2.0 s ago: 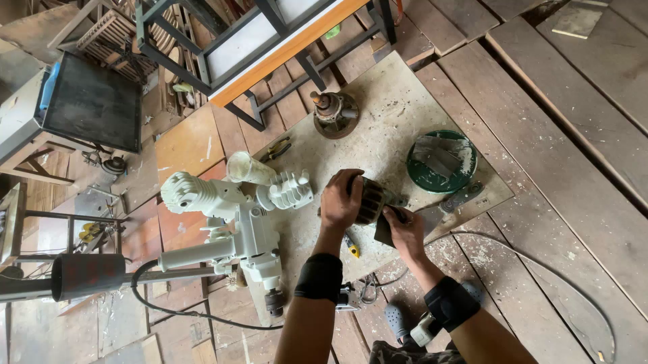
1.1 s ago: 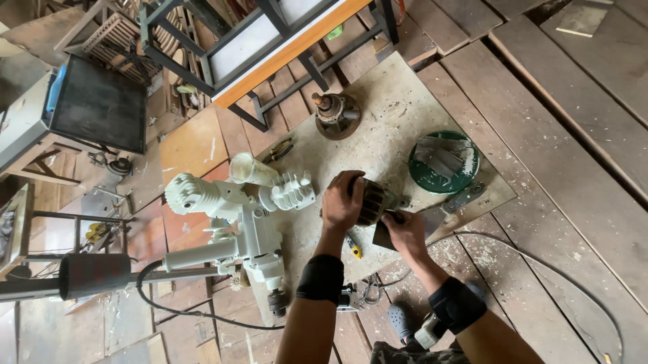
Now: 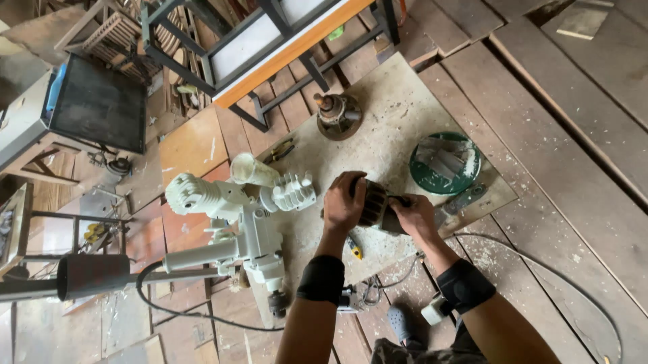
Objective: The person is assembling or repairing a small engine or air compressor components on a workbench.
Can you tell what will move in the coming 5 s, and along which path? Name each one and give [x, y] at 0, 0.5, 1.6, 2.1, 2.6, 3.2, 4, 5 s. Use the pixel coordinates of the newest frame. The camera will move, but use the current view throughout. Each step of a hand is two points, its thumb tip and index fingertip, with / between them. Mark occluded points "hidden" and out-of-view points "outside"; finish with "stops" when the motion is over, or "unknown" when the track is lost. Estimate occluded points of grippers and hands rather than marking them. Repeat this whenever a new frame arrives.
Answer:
dark sanding sponge: [395, 215] [395, 225] [394, 239] [379, 253] [399, 229] [410, 198] [403, 204] [389, 229]
right hand: [391, 201]/[395, 200] [388, 211]/[392, 213] [389, 223]/[395, 229] [370, 239]/[375, 237] [390, 216]/[392, 212] [404, 184]/[404, 183] [388, 195]/[387, 192] [385, 220]/[393, 210]

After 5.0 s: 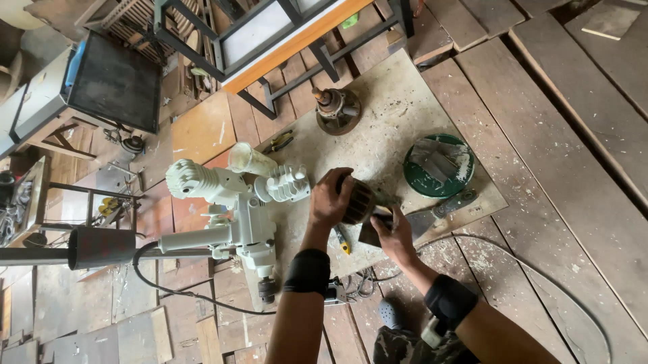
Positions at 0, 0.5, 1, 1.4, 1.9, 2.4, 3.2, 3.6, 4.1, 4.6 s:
green compressor pump with dark finned head: [360, 202] [364, 209] [365, 214] [377, 193] [377, 190] [378, 192] [358, 171] [366, 176] [357, 178] [361, 188]
dark sanding sponge: [375, 226] [427, 229] [471, 233] [479, 233] [449, 228] [402, 205] [354, 191] [372, 181] [361, 181] [373, 181]
left hand: [350, 177]/[350, 170] [356, 181]/[358, 170] [359, 222]/[367, 188] [386, 179]/[355, 150] [383, 201]/[350, 147] [389, 181]/[375, 159] [358, 147]/[366, 138] [362, 141]/[362, 137] [358, 142]/[358, 139] [358, 147]/[361, 145]
right hand: [372, 218]/[380, 208] [423, 222]/[427, 211] [468, 223]/[472, 218] [478, 222]/[481, 220] [449, 220]/[461, 198] [402, 199]/[413, 185] [342, 192]/[356, 171] [371, 171]/[372, 156] [360, 177]/[362, 157] [370, 178]/[366, 160]

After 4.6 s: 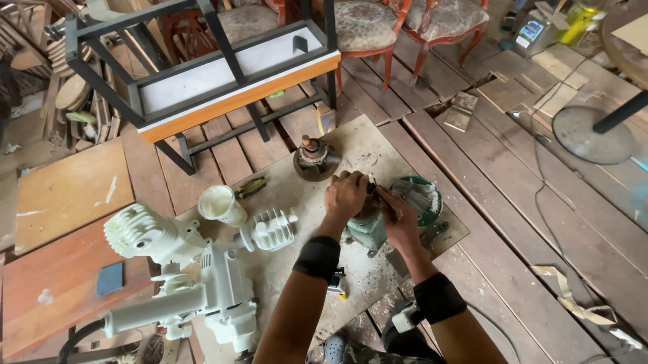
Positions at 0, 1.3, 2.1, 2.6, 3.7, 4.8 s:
green compressor pump with dark finned head: [366, 216] [384, 228] [379, 217] [373, 215] stops
dark sanding sponge: [386, 206] [434, 199] [422, 203] [394, 199] [390, 203] [396, 201]
left hand: [366, 177]/[362, 177] [379, 207]/[371, 192] [355, 180]/[357, 177] [349, 176]/[348, 175] [354, 178]/[348, 171] [359, 180]/[354, 174]
right hand: [382, 204]/[379, 187] [432, 208]/[418, 200] [410, 202]/[415, 201] [382, 203]/[382, 194] [380, 198]/[383, 193] [386, 196]/[387, 197]

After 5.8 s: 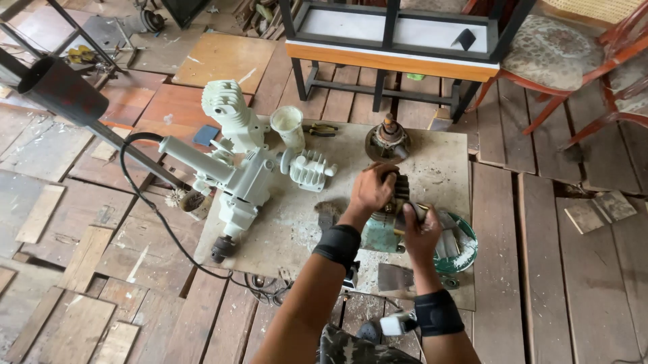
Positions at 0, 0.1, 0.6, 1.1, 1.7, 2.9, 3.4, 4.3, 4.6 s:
dark sanding sponge: [413, 217] [419, 220] [414, 221] [417, 219] [397, 202] [416, 221] [398, 218] [394, 211] [392, 210]
left hand: [394, 174]/[395, 168] [394, 174]/[397, 167] [391, 175]/[393, 167] [387, 172]/[392, 168] [379, 161]/[390, 169] stops
right hand: [407, 207]/[409, 208] [414, 209]/[417, 210] [409, 212]/[415, 212] [409, 210]/[413, 209] [388, 199]/[400, 196] [409, 209]/[415, 206] [393, 209]/[397, 199] [388, 202]/[391, 199] [389, 196]/[393, 195]

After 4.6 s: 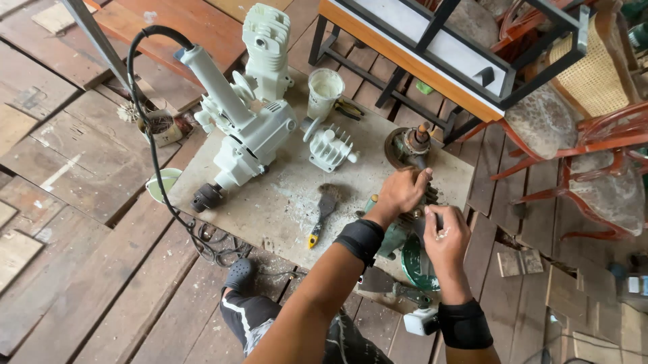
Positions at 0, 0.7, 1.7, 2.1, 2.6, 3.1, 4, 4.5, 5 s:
green compressor pump with dark finned head: [405, 218] [409, 220] [410, 219] [408, 219] [407, 215] [397, 208] stops
dark sanding sponge: [427, 223] [430, 238] [424, 232] [426, 245] [413, 233] [393, 221] [404, 225] [405, 225] [405, 219]
left hand: [429, 170]/[425, 181] [429, 172]/[428, 175] [430, 177]/[429, 183] [429, 174]/[428, 179] [431, 173]/[428, 177] [432, 191]/[425, 176] [428, 202]/[430, 187] stops
right hand: [428, 209]/[434, 210] [431, 235]/[442, 226] [418, 225]/[428, 219] [431, 242]/[441, 234] [409, 222]/[412, 224] [390, 212]/[398, 216] [415, 215]/[415, 215] [417, 217]/[416, 220] [410, 212]/[409, 212]

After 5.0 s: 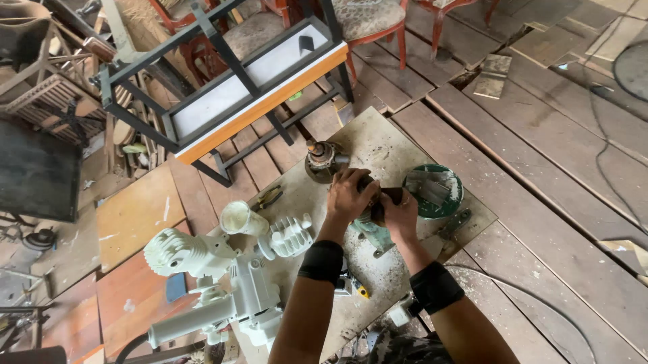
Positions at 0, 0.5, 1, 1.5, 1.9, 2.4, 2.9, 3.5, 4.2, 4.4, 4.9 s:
green compressor pump with dark finned head: [371, 215] [377, 203] [380, 204] [379, 205] [375, 205] [378, 208] [380, 204] [387, 208] [386, 208] [384, 209] [381, 213]
dark sanding sponge: [387, 203] [373, 222] [374, 228] [385, 234] [385, 216] [390, 212] [385, 223] [393, 197] [389, 199] [389, 194] [405, 201]
right hand: [382, 197]/[382, 196] [372, 212]/[378, 205] [375, 210]/[381, 215] [377, 222]/[382, 221] [379, 206]/[379, 202] [383, 203]/[382, 202] [379, 211]/[379, 209] [388, 186]/[385, 186] [383, 185]/[382, 186] [386, 188]/[386, 189] [402, 192]/[403, 193]

